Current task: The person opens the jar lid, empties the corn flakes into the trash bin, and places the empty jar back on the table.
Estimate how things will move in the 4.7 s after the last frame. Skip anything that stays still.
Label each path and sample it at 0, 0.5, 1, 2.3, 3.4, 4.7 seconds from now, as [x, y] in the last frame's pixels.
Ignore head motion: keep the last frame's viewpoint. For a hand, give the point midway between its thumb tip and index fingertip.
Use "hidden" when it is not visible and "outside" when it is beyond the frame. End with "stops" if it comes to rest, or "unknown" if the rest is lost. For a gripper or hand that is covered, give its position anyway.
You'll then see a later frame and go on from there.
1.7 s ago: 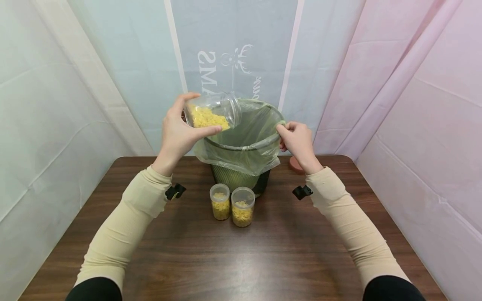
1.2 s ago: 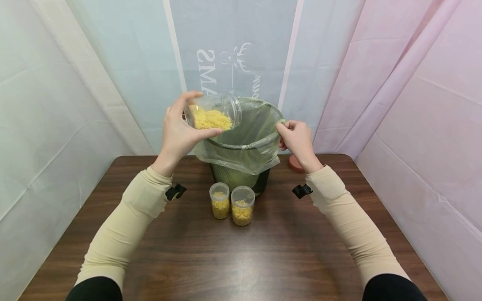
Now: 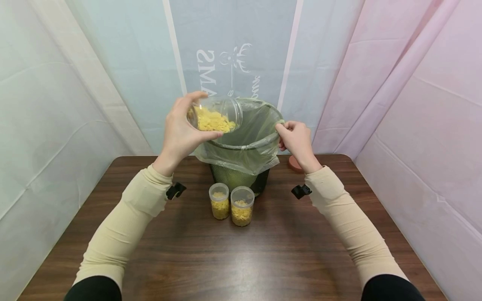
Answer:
left hand: [217, 114] [216, 113] [211, 111] [214, 106] [212, 98] [213, 102]

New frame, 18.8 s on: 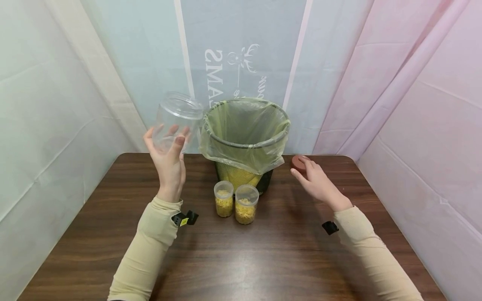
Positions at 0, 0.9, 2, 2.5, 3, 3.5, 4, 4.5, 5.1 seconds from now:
clear plastic jar: [177, 123] [179, 136] [175, 154] [177, 162] [178, 166] [178, 162] [177, 159] [175, 160] [173, 159]
left hand: [171, 130] [174, 141] [180, 155] [181, 161] [182, 166] [182, 162] [179, 160] [177, 160] [174, 158]
right hand: [301, 164] [296, 184] [298, 191] [301, 193] [305, 194] [311, 194] [314, 194] [317, 195] [321, 194]

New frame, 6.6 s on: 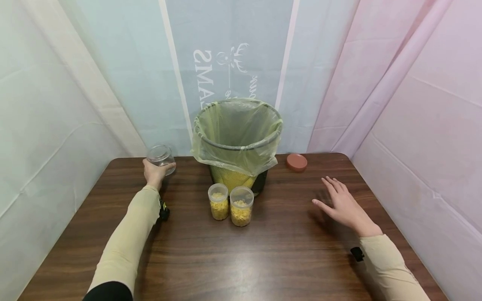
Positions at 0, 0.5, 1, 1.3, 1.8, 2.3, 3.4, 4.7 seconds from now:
left hand: [161, 161] [160, 164] [150, 168] [146, 170] [156, 176] [174, 179] [194, 189] [206, 194]
right hand: [323, 191] [322, 189] [315, 190] [309, 191] [294, 196] [277, 205] [246, 201] [246, 204]

